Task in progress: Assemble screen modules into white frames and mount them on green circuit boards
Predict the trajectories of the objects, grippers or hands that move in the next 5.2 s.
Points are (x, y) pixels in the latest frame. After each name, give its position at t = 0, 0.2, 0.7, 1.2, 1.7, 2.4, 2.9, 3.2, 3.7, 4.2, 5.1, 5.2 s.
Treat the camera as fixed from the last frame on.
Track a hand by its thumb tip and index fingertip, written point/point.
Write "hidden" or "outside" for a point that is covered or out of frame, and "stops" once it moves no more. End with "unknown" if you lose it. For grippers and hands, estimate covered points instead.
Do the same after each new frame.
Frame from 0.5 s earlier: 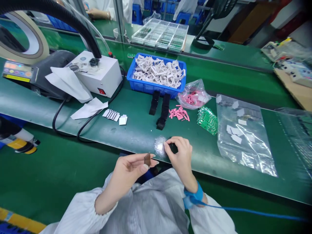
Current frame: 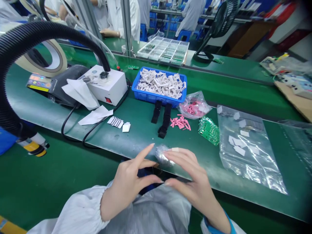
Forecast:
dark glass screen: (155, 173) (161, 168) (195, 157) (194, 157) (191, 157) (190, 158) (174, 166) (180, 183) (161, 183) (155, 180) (108, 155) (108, 155)
white plastic frame: hidden hidden hidden hidden hidden (181, 171) (176, 190) (164, 178) (158, 182) (155, 180) (108, 155) (108, 155)
left hand: (161, 180)/(155, 144) (165, 176)/(161, 143) (170, 93)/(165, 93) (168, 87)/(163, 88) (156, 84)/(153, 83) (184, 172)/(177, 173) (178, 199)/(176, 197) (158, 173)/(168, 186) (151, 176)/(174, 177) (147, 172)/(165, 164) (101, 153)/(110, 147) (102, 153)/(110, 147)
right hand: (164, 181)/(164, 156) (162, 175)/(163, 158) (194, 158)/(194, 152) (192, 157)/(191, 152) (189, 157)/(188, 151) (189, 166)/(196, 156) (177, 170)/(177, 160) (183, 190)/(181, 172) (167, 189)/(166, 174) (162, 186)/(162, 172) (121, 130)/(122, 122) (120, 130)/(122, 122)

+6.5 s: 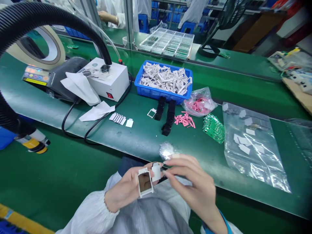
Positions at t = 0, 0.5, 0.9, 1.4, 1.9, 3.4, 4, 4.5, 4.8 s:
dark glass screen: (145, 182) (130, 175) (105, 179) (31, 185) (65, 159) (73, 155) (139, 176) (168, 190) (167, 187)
white plastic frame: (145, 182) (130, 175) (105, 179) (30, 185) (65, 159) (73, 155) (139, 176) (168, 190) (167, 187)
white backlight panel: (156, 172) (145, 164) (126, 168) (53, 152) (72, 146) (88, 173) (176, 179) (199, 185) (203, 198)
left hand: (137, 176)/(152, 175) (125, 163)/(141, 165) (95, 174)/(112, 171) (22, 184)/(28, 173) (59, 160)/(67, 150) (67, 156)/(75, 146) (132, 172)/(143, 165) (159, 188)/(170, 174) (160, 187)/(169, 174)
right hand: (169, 171)/(169, 174) (165, 168)/(163, 165) (131, 168)/(121, 166) (51, 147)/(46, 153) (72, 145)/(68, 148) (88, 174)/(88, 171) (184, 182)/(165, 169) (211, 190)/(186, 184) (203, 210)/(202, 188)

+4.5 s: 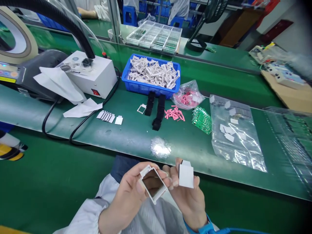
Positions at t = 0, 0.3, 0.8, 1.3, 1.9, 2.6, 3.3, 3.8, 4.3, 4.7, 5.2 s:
dark glass screen: (153, 183) (153, 180) hidden hidden hidden hidden hidden hidden hidden (61, 163) (60, 152)
white plastic frame: (153, 183) (152, 180) (155, 180) (150, 164) (146, 165) (149, 171) (150, 170) (143, 175) (112, 177) (61, 163) (60, 152)
white backlight panel: (186, 175) (187, 187) (156, 179) (150, 163) (146, 165) (149, 170) (150, 169) (143, 175) (111, 177) hidden hidden
pink connector strip: hidden hidden hidden hidden (181, 124) (155, 178) (159, 173) (152, 178) (118, 172) hidden hidden
left hand: (144, 182)/(156, 167) (146, 181)/(155, 167) (152, 185)/(155, 166) (144, 162)/(149, 154) (139, 160)/(147, 155) (142, 165)/(152, 158) (142, 170)/(149, 158) (133, 179)/(143, 164) (115, 190)/(120, 183) (59, 161)/(62, 156) (56, 154)/(58, 144)
right hand: (196, 178)/(175, 175) (187, 198)/(187, 177) (158, 190)/(158, 180) (180, 123)/(183, 123) (187, 127)/(183, 127) (166, 173)/(160, 173) (157, 188)/(154, 184) (146, 186)/(148, 166) (112, 184)/(115, 171) (49, 138)/(52, 128) (24, 94)/(27, 97)

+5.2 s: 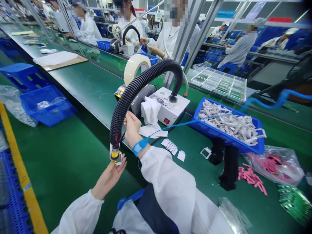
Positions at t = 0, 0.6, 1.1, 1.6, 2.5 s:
dark glass screen: (118, 159) (124, 160) (219, 218) outside outside
white plastic frame: (118, 159) (124, 160) (220, 219) outside outside
piece of clear tape: hidden (147, 153) (244, 222) outside outside
left hand: (117, 160)/(118, 151) (122, 162)/(125, 153) (209, 206)/(219, 205) (250, 228)/(265, 230) (247, 231)/(261, 231)
right hand: (127, 110)/(125, 111) (150, 141)/(147, 145) (253, 228)/(246, 233) outside outside

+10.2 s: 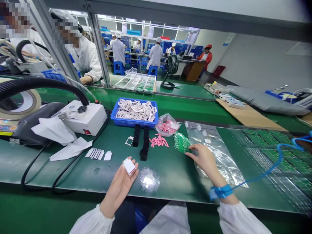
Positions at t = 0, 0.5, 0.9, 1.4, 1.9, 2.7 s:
white plastic frame: (129, 166) (129, 168) (138, 192) hidden hidden hidden
white backlight panel: (129, 166) (129, 168) (138, 192) hidden hidden hidden
green circuit board: (184, 148) (177, 148) (141, 185) (141, 194) (139, 193) (133, 195)
left hand: (126, 165)/(129, 157) (125, 166)/(130, 160) (136, 190)/(142, 181) (138, 203)/(146, 189) (137, 209)/(144, 188) (131, 206)/(140, 186)
right hand: (184, 150)/(189, 149) (180, 154)/(182, 154) (144, 189)/(150, 185) (142, 199)/(152, 187) (140, 201)/(148, 188) (138, 203)/(148, 186)

